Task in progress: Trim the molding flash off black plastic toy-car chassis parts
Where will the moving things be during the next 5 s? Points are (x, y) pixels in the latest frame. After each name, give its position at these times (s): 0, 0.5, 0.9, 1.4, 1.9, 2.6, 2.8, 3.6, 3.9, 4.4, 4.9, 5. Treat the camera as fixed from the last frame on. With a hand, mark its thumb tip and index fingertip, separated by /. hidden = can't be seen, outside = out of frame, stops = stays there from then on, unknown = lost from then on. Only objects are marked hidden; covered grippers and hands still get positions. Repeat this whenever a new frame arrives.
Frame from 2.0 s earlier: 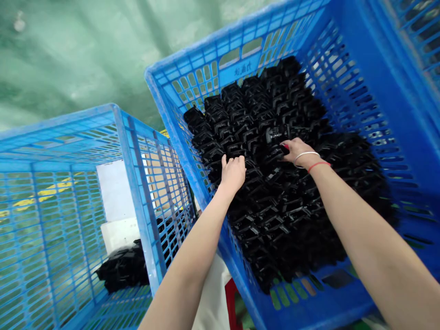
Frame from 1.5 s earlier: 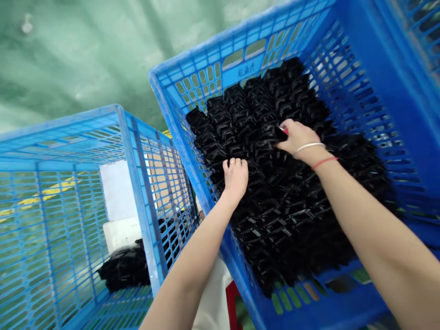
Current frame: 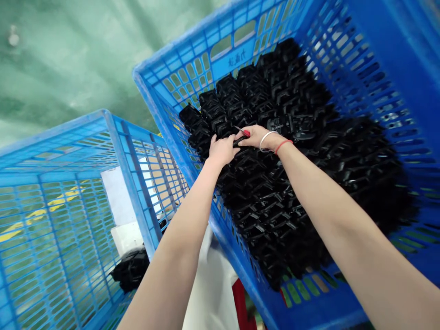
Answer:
red-handled trimming knife: (245, 133) (255, 142) (258, 141) (290, 139) (266, 158) (266, 162) (272, 157) (280, 155) (286, 155) (296, 151) (254, 115) (242, 121)
black plastic toy-car chassis: (235, 141) (241, 140) (244, 139) (243, 147) hidden hidden hidden hidden hidden hidden hidden hidden
black plastic toy-car chassis: hidden hidden hidden hidden hidden hidden (269, 169) (274, 167) (277, 164) (281, 161) (232, 122) (225, 130)
left hand: (239, 148)/(235, 139) (233, 139)/(232, 136) (237, 139)/(237, 139) (243, 153)/(235, 141) (247, 160)/(233, 139) (247, 159)/(237, 137) (247, 160)/(236, 137) (245, 148)/(237, 140) (243, 148)/(238, 136) (242, 146)/(239, 137) (237, 144)/(237, 136) (236, 145)/(236, 136)
right hand: (239, 144)/(234, 140) (245, 152)/(247, 150) (248, 150)/(251, 151) (276, 150)/(275, 148) (263, 169)/(257, 162) (259, 172)/(252, 166) (266, 165)/(260, 158) (280, 164)/(271, 158) (284, 166)/(272, 155) (291, 162)/(289, 154) (239, 128)/(245, 120) (235, 133)/(238, 126)

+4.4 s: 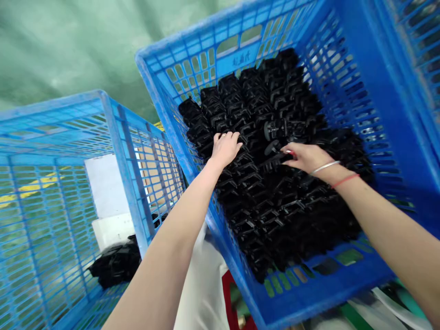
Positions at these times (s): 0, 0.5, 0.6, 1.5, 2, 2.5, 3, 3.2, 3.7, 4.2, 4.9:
red-handled trimming knife: (290, 153) (255, 115) (243, 120) (311, 188) (306, 276) (315, 288) (313, 282) (319, 232) (296, 185) (298, 189) (299, 190)
black plastic toy-car chassis: (276, 161) (233, 120) (226, 126) hidden hidden hidden hidden hidden hidden hidden hidden
black plastic toy-car chassis: hidden hidden hidden (279, 155) (279, 155) (276, 154) (271, 159) (268, 161) (273, 173) (276, 167) (277, 176)
left hand: (241, 143)/(239, 135) (237, 141)/(237, 133) (236, 142)/(236, 134) (232, 131)/(228, 127) (302, 161)/(300, 150) (286, 150)/(288, 144) unknown
right hand: (285, 163)/(284, 156) (240, 126)/(246, 120) (235, 130)/(238, 125) (294, 177)/(292, 174) (295, 266)/(289, 262) (305, 279)/(296, 272) (306, 272)/(297, 265) (315, 230)/(305, 222) (297, 192)/(292, 176) (297, 192)/(290, 181) (298, 191)/(290, 181)

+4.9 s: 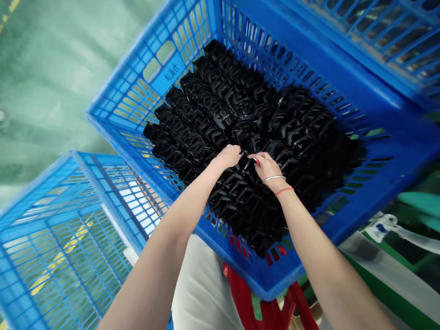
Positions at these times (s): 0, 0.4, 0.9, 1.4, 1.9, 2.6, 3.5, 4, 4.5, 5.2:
red-handled trimming knife: (257, 162) (258, 134) (257, 127) (272, 132) (272, 130) (253, 130) (262, 143) (238, 131) (253, 132) (217, 117)
black plastic toy-car chassis: hidden (244, 132) (242, 132) (251, 138) (257, 137) (250, 146) (255, 146) (244, 146) (249, 144) hidden
left hand: (239, 155)/(240, 155) (239, 155)/(238, 156) (241, 143)/(233, 128) (245, 147)/(244, 137) (249, 139)/(250, 131) (247, 164)/(244, 144) (254, 160)/(245, 151) (249, 154)/(237, 146) (249, 150)/(245, 141) (249, 153)/(241, 141)
right hand: (256, 164)/(247, 158) (256, 137)/(248, 132) (250, 137)/(250, 130) (263, 139)/(265, 133) (263, 136)/(266, 131) (256, 133)/(251, 133) (263, 142)/(258, 143) (241, 132)/(237, 133) (252, 133)/(244, 134) (221, 122)/(219, 120)

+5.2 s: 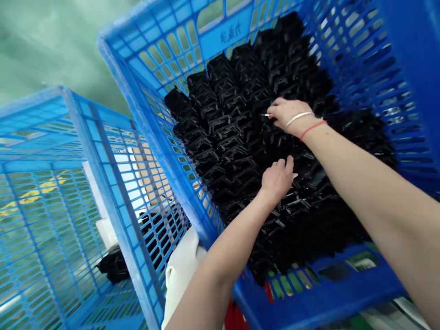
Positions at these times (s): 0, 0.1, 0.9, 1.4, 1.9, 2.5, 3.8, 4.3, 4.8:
red-handled trimming knife: (270, 115) (277, 124) (281, 150) (351, 148) outside outside hidden hidden hidden
left hand: (296, 175)/(290, 156) (296, 175)/(290, 157) (288, 168)/(284, 162) (285, 169)/(275, 162) (295, 250)/(295, 229) unknown
right hand: (273, 124)/(269, 119) (278, 131)/(274, 127) (279, 160)/(270, 161) (334, 138)/(334, 132) outside unknown

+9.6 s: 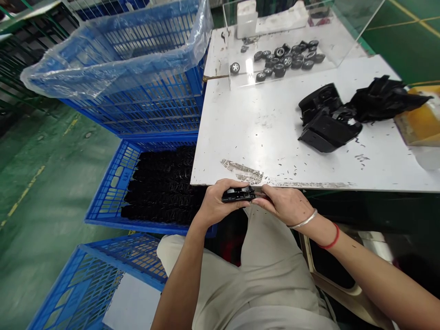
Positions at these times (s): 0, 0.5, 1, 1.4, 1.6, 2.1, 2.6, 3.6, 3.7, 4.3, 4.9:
red-handled trimming knife: (261, 192) (259, 193) (258, 192) (258, 192) (258, 194) (266, 197) (261, 199) (263, 199) (262, 198) (260, 201) (261, 204)
black plastic toy-car chassis: (238, 194) (237, 194) (237, 194) (238, 194) (239, 195) (240, 196) (239, 196) (241, 197) (241, 197) (242, 199) (246, 215)
left hand: (250, 205)/(246, 186) (249, 205)/(246, 186) (249, 204)/(247, 185) (249, 204)/(247, 186) (250, 205)/(249, 187) (251, 207)/(251, 188) (251, 206)/(250, 188) (251, 208)/(250, 189) (250, 208)/(250, 189) (251, 208)/(251, 191) (250, 225)/(237, 198)
right hand: (254, 201)/(265, 200) (254, 200)/(264, 199) (255, 199)/(262, 198) (253, 200)/(259, 200) (254, 200)/(262, 204) (266, 202)/(272, 207) (262, 201)/(269, 206) (264, 204)/(275, 210) (263, 204)/(275, 210) (262, 206)/(273, 213) (248, 203)/(243, 192)

